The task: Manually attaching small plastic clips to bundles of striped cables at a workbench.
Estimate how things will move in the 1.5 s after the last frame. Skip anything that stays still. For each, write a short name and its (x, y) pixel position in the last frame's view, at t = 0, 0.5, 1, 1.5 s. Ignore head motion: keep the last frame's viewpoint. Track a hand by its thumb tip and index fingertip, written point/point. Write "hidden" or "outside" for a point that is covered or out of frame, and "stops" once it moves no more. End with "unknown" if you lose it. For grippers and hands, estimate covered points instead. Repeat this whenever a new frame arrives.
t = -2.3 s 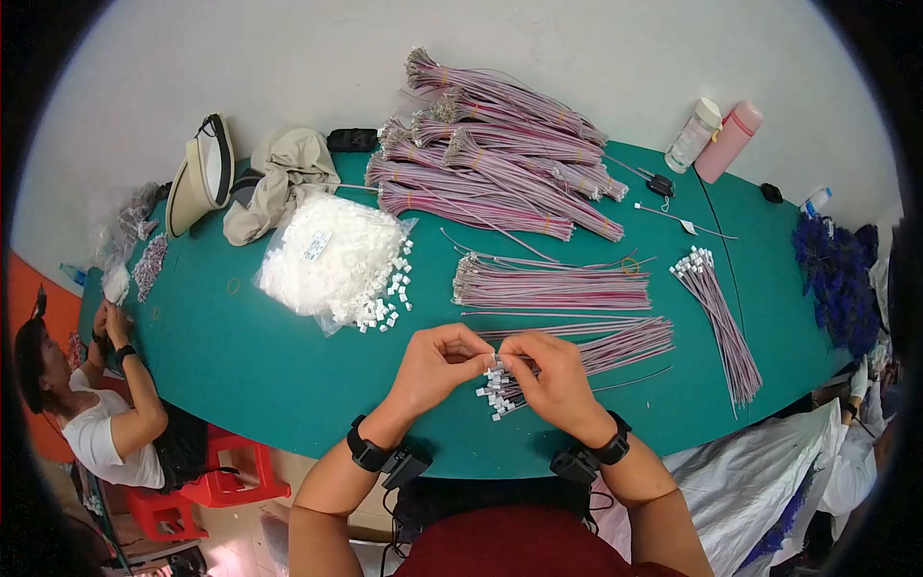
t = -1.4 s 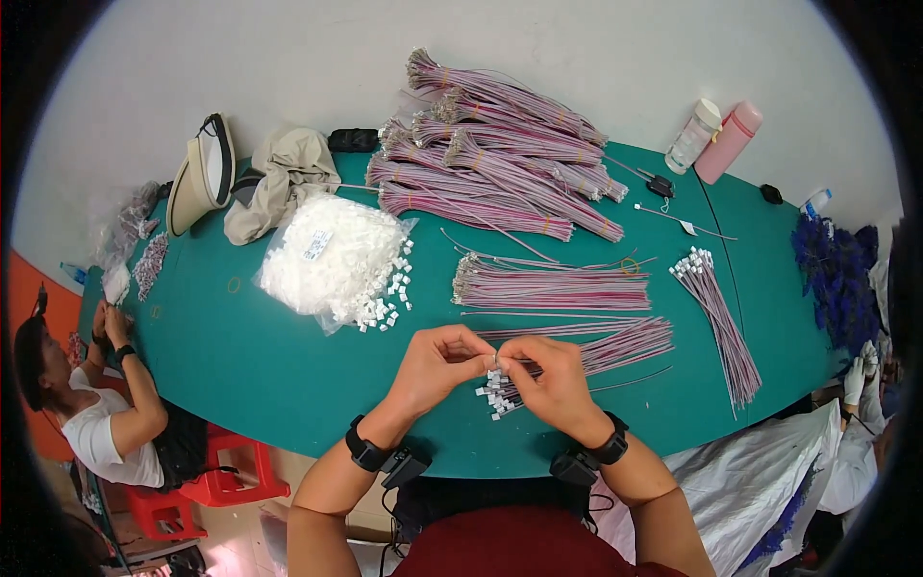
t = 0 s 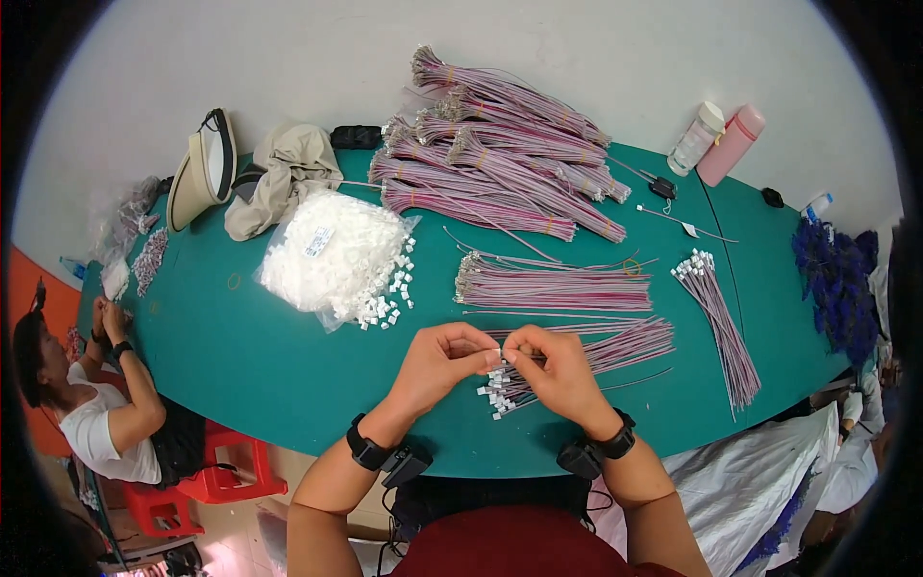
small white plastic clip: (500, 353) (508, 374) hidden hidden
left hand: (493, 353)/(495, 347) (494, 372)/(490, 365) (463, 345)/(465, 328) (473, 343)/(472, 336)
right hand: (509, 354)/(511, 354) (516, 348)/(519, 337) (521, 340)/(524, 334) (506, 347)/(509, 335)

